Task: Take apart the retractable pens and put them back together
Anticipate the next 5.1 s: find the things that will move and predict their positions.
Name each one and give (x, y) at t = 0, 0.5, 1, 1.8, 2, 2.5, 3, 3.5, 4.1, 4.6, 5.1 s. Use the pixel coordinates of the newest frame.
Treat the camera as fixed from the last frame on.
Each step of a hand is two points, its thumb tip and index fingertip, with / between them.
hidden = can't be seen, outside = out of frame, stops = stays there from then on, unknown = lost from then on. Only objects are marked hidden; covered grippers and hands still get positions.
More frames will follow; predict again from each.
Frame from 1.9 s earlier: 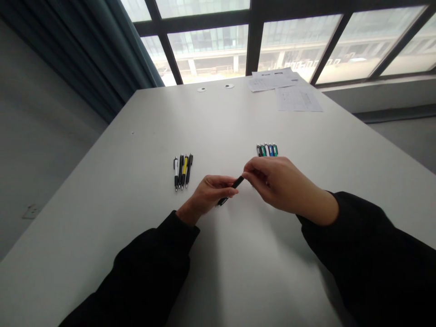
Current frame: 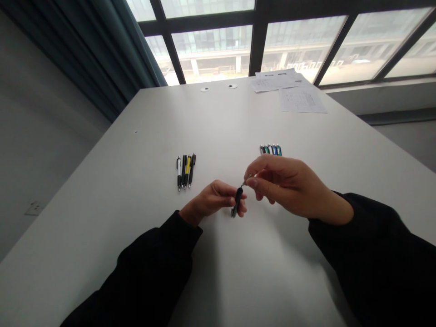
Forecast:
black retractable pen: (237, 202) (238, 202) (238, 202) (239, 203) (239, 203) (234, 206) (234, 208) (231, 214) (227, 211) (224, 208) (196, 168)
silver pen tip cone: (258, 188) (258, 188) (258, 188) (258, 188) (255, 189) (253, 181) (252, 189) hidden hidden hidden hidden
left hand: (235, 202)/(246, 198) (238, 202)/(247, 200) (236, 204)/(246, 198) (237, 205)/(247, 199) (237, 205)/(247, 199) (235, 205)/(247, 199) (237, 205)/(247, 201) (239, 208)/(246, 209) (235, 205)/(247, 200) (237, 206)/(242, 199) (202, 163)/(202, 124)
right hand: (249, 184)/(249, 184) (250, 190)/(252, 191) (254, 194)/(248, 185) (264, 189)/(258, 185) (258, 191)/(254, 187) (257, 187)/(249, 181) (255, 194)/(246, 193) (250, 198)/(256, 198) (251, 193)/(261, 197) (244, 185)/(259, 195) (227, 196)/(233, 212)

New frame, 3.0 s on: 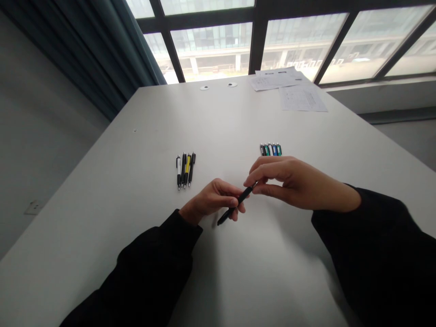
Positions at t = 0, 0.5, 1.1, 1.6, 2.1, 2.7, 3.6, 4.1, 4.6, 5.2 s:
black retractable pen: (235, 205) (231, 212) (229, 209) (226, 206) (201, 172) (222, 193) (246, 163) (261, 155) stops
left hand: (238, 203)/(248, 199) (240, 206)/(247, 207) (236, 203)/(248, 198) (238, 204)/(243, 197) (204, 160)/(203, 119) (226, 213)/(201, 112) (229, 157)/(209, 142) (246, 175)/(243, 169) (246, 177)/(244, 172) (248, 179)/(245, 176)
right hand: (256, 191)/(247, 190) (251, 195)/(256, 196) (252, 190)/(262, 194) (245, 182)/(260, 193) (228, 193)/(235, 210) (214, 241)/(226, 251) (252, 176)/(257, 185) (264, 166)/(267, 176) stops

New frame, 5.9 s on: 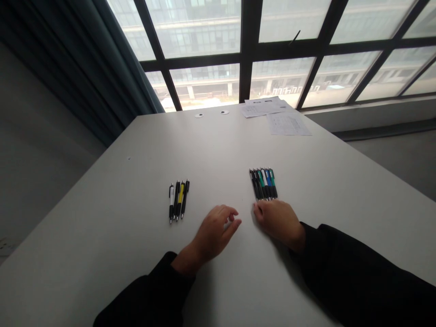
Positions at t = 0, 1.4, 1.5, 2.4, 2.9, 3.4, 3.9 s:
black retractable pen: (185, 199) (221, 208) (224, 216) (219, 239) stops
left hand: (239, 220)/(238, 218) (216, 212)/(215, 212) (218, 220)/(218, 220) (175, 228)/(171, 226) (175, 227)/(172, 222) (172, 227)/(174, 222) (173, 230)/(179, 232)
right hand: (256, 204)/(261, 214) (255, 202)/(252, 188) (261, 207)/(255, 199) (285, 220)/(293, 210) (282, 219)/(287, 209) (278, 218)/(280, 212) (281, 214)/(280, 217)

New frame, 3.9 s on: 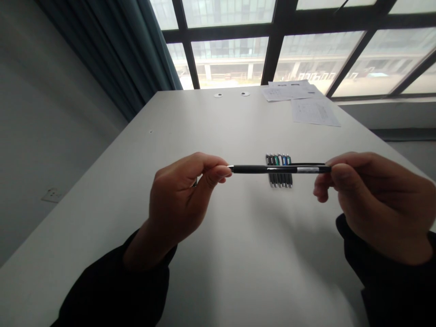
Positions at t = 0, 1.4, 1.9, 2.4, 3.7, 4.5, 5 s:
black retractable pen: (279, 169) (281, 177) (282, 178) (273, 174) (254, 193) (268, 195) (271, 198)
silver pen tip cone: (230, 168) (233, 176) (233, 179) (225, 165) (289, 195) (285, 196) (288, 198)
left hand: (226, 168)/(228, 173) (230, 169)/(224, 197) (232, 170)/(221, 204) (222, 157)/(226, 181) (264, 200)/(263, 192) (265, 202)/(263, 197) (271, 212)/(264, 200)

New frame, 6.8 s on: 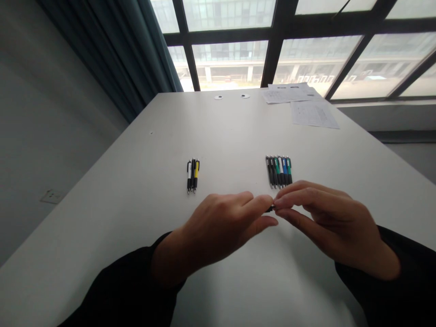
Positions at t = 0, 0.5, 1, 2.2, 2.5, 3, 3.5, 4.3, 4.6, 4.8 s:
black retractable pen: (268, 209) (224, 211) (229, 211) (225, 209) (225, 209) (225, 211) (225, 211) (245, 222) (251, 226) (264, 230)
thin pen ink refill: hidden (269, 212) (274, 207) (270, 205) (273, 206) (270, 208) (272, 209) (274, 210) (312, 186) (302, 223)
left hand: (269, 221)/(267, 208) (250, 212)/(248, 222) (261, 212)/(256, 219) (264, 212)/(247, 218) (266, 212)/(249, 216) (264, 214)/(248, 220) (265, 214)/(249, 220) (278, 212)/(270, 232) (260, 200)/(268, 200) (269, 205)/(268, 203)
right hand: (283, 215)/(277, 211) (285, 219)/(282, 215) (281, 209)/(284, 218) (287, 215)/(294, 222) (285, 215)/(294, 224) (286, 215)/(280, 209) (288, 216)/(288, 216) (281, 216)/(279, 210) (309, 176)/(314, 185) (299, 206)/(307, 214)

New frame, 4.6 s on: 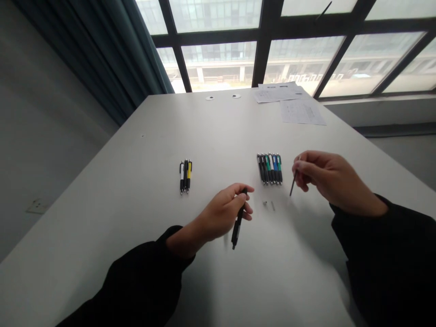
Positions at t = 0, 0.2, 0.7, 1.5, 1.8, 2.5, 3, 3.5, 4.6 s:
black retractable pen: (239, 220) (252, 224) (268, 211) (270, 207) (270, 207) (271, 209) (251, 197) (269, 198) (263, 205)
thin pen ink refill: (294, 178) (289, 215) (298, 210) (294, 206) (294, 206) (296, 209) (302, 215) (359, 169) (348, 188)
left hand: (247, 195)/(255, 194) (256, 200)/(257, 198) (268, 193)/(268, 190) (264, 190)/(255, 194) (262, 192)/(254, 195) (277, 200)/(262, 202) (255, 200)/(250, 204) (265, 207)/(273, 202) (261, 212)/(267, 207)
right hand: (290, 169)/(295, 177) (285, 198)/(293, 206) (293, 194)/(305, 203) (295, 186)/(303, 196) (293, 187)/(303, 197) (290, 198)/(301, 202) (308, 218)/(312, 224) (361, 168)/(359, 168) (329, 199)/(330, 190)

